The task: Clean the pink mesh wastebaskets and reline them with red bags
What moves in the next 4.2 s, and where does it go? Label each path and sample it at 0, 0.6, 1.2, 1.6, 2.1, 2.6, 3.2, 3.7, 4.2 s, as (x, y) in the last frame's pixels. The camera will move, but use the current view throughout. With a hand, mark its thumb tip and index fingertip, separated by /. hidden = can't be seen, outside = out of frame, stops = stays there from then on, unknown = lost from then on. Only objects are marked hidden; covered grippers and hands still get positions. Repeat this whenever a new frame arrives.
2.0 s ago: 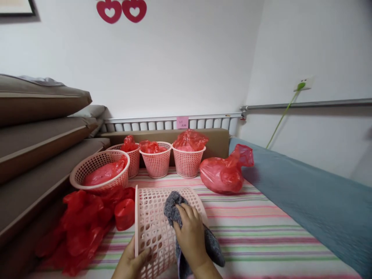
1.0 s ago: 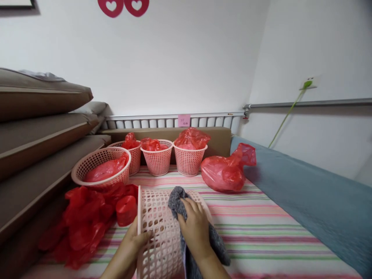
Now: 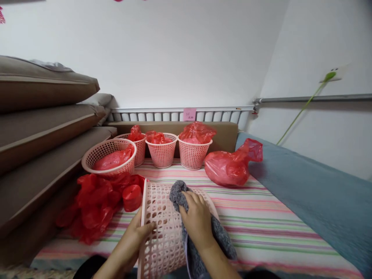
pink mesh wastebasket: (172, 229) (172, 208) (171, 212) (171, 215) (172, 216) (171, 220) (171, 213) (173, 222) (170, 214)
gray cleaning cloth: (198, 224) (191, 205) (194, 214) (193, 208) (197, 218) (196, 218) (195, 208) (201, 221) (197, 210)
left hand: (158, 222)/(155, 200) (161, 224)/(153, 204) (162, 218)/(157, 201) (162, 235)/(157, 210) (162, 226)/(155, 204) (163, 232)/(158, 209) (161, 238)/(158, 215) (161, 218)/(157, 201) (158, 236)/(157, 213)
right hand: (183, 204)/(181, 192) (180, 189)/(180, 180) (184, 198)/(182, 187) (180, 190)/(180, 181) (185, 201)/(183, 190) (184, 200)/(183, 189) (182, 187)/(183, 180) (190, 206)/(188, 194) (185, 190)/(185, 181)

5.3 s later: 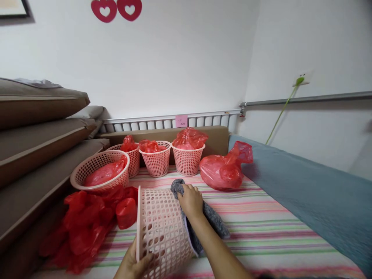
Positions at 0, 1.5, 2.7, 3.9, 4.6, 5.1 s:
gray cleaning cloth: (198, 214) (206, 236) (205, 229) (200, 221) (204, 232) (197, 219)
left hand: (153, 250)/(144, 225) (154, 216)/(154, 207) (153, 246)/(145, 225) (154, 243)/(146, 222) (154, 229)/(147, 213) (152, 246)/(150, 226)
right hand: (181, 193)/(182, 187) (195, 217)/(191, 204) (193, 210)/(192, 199) (188, 200)/(188, 191) (195, 219)/(194, 206) (183, 198)/(183, 189)

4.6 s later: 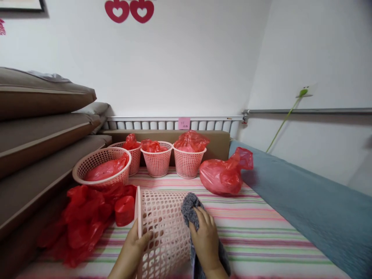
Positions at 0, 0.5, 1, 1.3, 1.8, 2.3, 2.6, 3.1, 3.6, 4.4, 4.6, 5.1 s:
pink mesh wastebasket: (168, 233) (166, 225) (167, 230) (166, 228) stops
gray cleaning cloth: (203, 234) (197, 220) (200, 228) (198, 229) (200, 224) (202, 234) (203, 231) (202, 222) (204, 233) (202, 227) (205, 235) (201, 226)
left hand: (155, 226)/(147, 211) (152, 244)/(149, 224) (153, 220)/(148, 208) (152, 225)/(144, 211) (151, 234)/(141, 217) (152, 211)/(148, 203) (152, 219)/(145, 206) (152, 229)/(143, 214) (150, 219)/(146, 207) (151, 220)/(148, 209) (152, 211)/(149, 204) (150, 228)/(146, 215)
right hand: (194, 220)/(194, 208) (183, 199)/(184, 191) (183, 211)/(187, 202) (186, 214)/(188, 204) (186, 199)/(188, 192) (189, 214)/(193, 206) (188, 209)/(192, 203) (185, 196)/(187, 188) (190, 216)/(193, 205) (188, 203)/(190, 196) (191, 215)/(193, 204) (186, 200)/(188, 194)

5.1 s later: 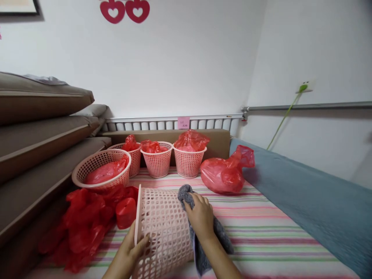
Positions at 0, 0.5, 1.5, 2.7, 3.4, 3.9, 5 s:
gray cleaning cloth: (203, 226) (205, 228) (205, 229) (213, 234) (207, 226) (208, 233) (205, 229)
left hand: (151, 231)/(148, 217) (153, 224)/(148, 210) (153, 224)/(146, 212) (155, 216)/(149, 204) (150, 237)/(140, 217) (148, 215)/(144, 206) (147, 220)/(142, 207)
right hand: (187, 201)/(189, 194) (188, 203)/(192, 195) (190, 201)/(193, 196) (197, 207)/(199, 201) (191, 197)/(194, 195) (193, 209)/(194, 201) (189, 200)/(192, 195)

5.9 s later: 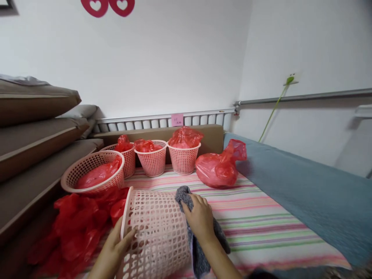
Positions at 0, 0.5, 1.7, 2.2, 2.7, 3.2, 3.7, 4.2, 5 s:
gray cleaning cloth: (201, 228) (198, 224) (197, 220) (197, 227) (195, 220) (197, 229) (195, 221) (196, 227) (195, 217)
right hand: (185, 201)/(188, 195) (182, 198)/(184, 192) (182, 194)/(185, 191) (182, 201)/(184, 195) (180, 193)/(183, 191) (182, 203)/(185, 196) (180, 195)/(184, 191) (181, 202)/(184, 196) (179, 192)/(183, 192)

